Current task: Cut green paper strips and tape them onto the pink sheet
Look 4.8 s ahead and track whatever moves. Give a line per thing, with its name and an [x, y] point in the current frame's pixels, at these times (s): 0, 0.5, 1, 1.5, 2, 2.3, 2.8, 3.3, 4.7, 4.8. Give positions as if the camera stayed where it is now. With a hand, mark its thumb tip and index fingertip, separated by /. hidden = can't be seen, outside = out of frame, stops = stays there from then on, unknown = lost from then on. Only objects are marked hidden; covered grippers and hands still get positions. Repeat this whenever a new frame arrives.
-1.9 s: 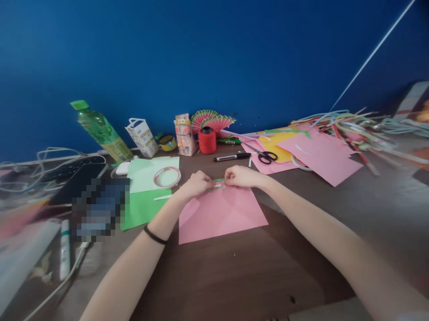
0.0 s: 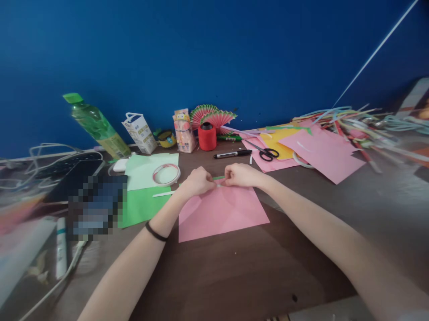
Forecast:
roll of double-sided tape: [166, 175] [166, 175] [166, 175] [166, 175] [166, 175] [166, 175] [166, 175] [166, 175] [177, 164] [188, 161]
green paper strip with white tape: [217, 185] [217, 186] [217, 186] [217, 186] [217, 186] [217, 186] [165, 193] [165, 193] [186, 190] [186, 190]
left hand: [213, 186]/[212, 190] [212, 184]/[211, 190] [213, 185]/[211, 190] [214, 184]/[212, 189] [213, 184]/[211, 188] [213, 184]/[210, 188] [214, 184]/[210, 187] [215, 183]/[210, 187] [178, 174]/[176, 174] [186, 170]/[185, 171]
right hand: [223, 185]/[228, 181] [223, 185]/[228, 181] [224, 185]/[228, 181] [223, 185]/[229, 181] [223, 185]/[229, 181] [224, 185]/[229, 181] [219, 183]/[228, 182] [218, 184]/[228, 182] [212, 176]/[219, 181] [214, 168]/[216, 173]

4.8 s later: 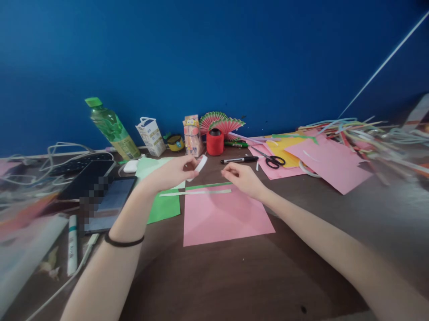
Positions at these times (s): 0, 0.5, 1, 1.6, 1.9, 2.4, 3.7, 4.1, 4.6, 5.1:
roll of double-sided tape: [199, 165] [212, 165] [216, 168] [217, 173] [218, 174] [219, 173] [187, 171] stops
green paper strip with white tape: [196, 193] [196, 193] [196, 193] [196, 193] [196, 193] [196, 193] [206, 193] [219, 180] [220, 171] [221, 171]
left hand: [197, 174]/[195, 174] [214, 176]/[217, 172] [218, 175]/[222, 177] [219, 174]/[222, 184] [220, 175]/[221, 184] [219, 175]/[215, 183] [213, 177]/[214, 180] [221, 181]/[220, 186] [221, 174]/[223, 176] [221, 174]/[224, 176]
right hand: [223, 173]/[224, 177] [225, 173]/[214, 161] [224, 174]/[220, 172] [223, 172]/[218, 172] [223, 172]/[220, 174] [227, 172]/[225, 177] [232, 190]/[221, 178] [227, 177]/[226, 166] [226, 171]/[224, 170] [227, 168]/[226, 171]

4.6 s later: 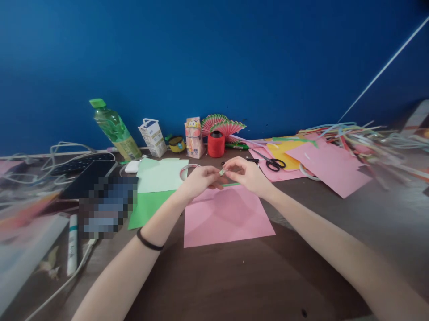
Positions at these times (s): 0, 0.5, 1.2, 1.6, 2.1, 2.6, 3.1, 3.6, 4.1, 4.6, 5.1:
green paper strip with white tape: [221, 173] [222, 172] [222, 172] [221, 171] [219, 166] [223, 169] [172, 199] [220, 169] [172, 203] [175, 200] [171, 204]
left hand: [222, 175]/[224, 178] [222, 175]/[225, 178] [224, 175]/[228, 177] [222, 174]/[227, 175] [221, 169]/[221, 174] [225, 172]/[226, 176] [224, 173]/[224, 179] [220, 171]/[222, 176] [223, 172]/[229, 175] stops
right hand: [227, 173]/[225, 171] [228, 170]/[227, 173] [229, 170]/[227, 173] [232, 170]/[223, 171] [234, 167]/[221, 157] [224, 172]/[220, 168] [226, 171]/[226, 171] [232, 163]/[229, 163] [228, 169]/[223, 171] stops

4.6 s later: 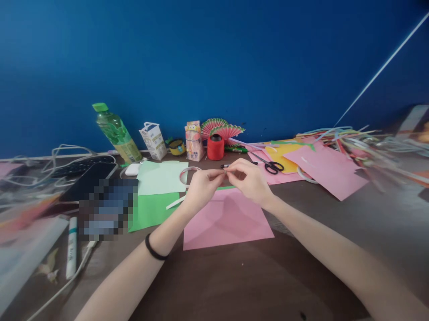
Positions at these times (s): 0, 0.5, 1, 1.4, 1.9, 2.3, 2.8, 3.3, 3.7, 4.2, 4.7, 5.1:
green paper strip with white tape: [176, 202] [173, 206] [174, 205] [175, 200] [177, 196] [176, 198] [176, 198] [176, 198] [221, 171] [174, 202] stops
left hand: [224, 177]/[233, 174] [225, 175]/[231, 176] [225, 176]/[229, 177] [225, 176]/[226, 180] [220, 181]/[222, 185] [220, 179]/[223, 184] [222, 179]/[222, 183] [220, 180]/[221, 184] [220, 176]/[224, 178] [222, 178]/[229, 180] stops

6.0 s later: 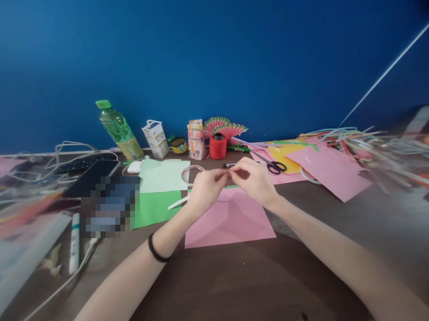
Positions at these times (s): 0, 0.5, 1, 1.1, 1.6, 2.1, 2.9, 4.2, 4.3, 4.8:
green paper strip with white tape: [178, 203] [228, 171] [227, 171] [227, 171] [176, 213] [229, 172] [225, 170] [230, 175] stops
left hand: [226, 177]/[234, 175] [228, 175]/[234, 176] [224, 175]/[230, 178] [224, 176]/[230, 178] [223, 178]/[229, 180] [226, 176]/[232, 179] [223, 173]/[227, 175] [229, 177]/[230, 184] stops
right hand: [233, 173]/[231, 176] [233, 171]/[233, 173] [231, 172]/[229, 174] [231, 173]/[229, 175] [233, 174]/[233, 179] [234, 173]/[234, 174] [239, 167]/[240, 168] [234, 175]/[235, 176] stops

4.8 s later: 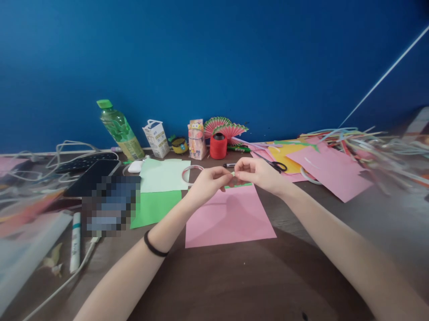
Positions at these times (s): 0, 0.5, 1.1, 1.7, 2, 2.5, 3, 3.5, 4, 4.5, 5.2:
green paper strip with white tape: [233, 174] [232, 173] [232, 173] [231, 173] [232, 173] [226, 173] [224, 168] [227, 172] stops
left hand: [232, 176]/[233, 183] [232, 175]/[233, 182] [232, 174]/[231, 182] [231, 174]/[232, 183] [231, 174]/[231, 182] [224, 177]/[225, 180] [218, 174]/[219, 178] [226, 175]/[230, 178] [225, 176]/[232, 179] stops
right hand: [235, 176]/[237, 176] [237, 173]/[236, 172] [233, 171]/[234, 172] [232, 172]/[234, 173] [233, 169]/[235, 174] [236, 168]/[239, 169] [243, 157]/[243, 160] [231, 172]/[232, 174] stops

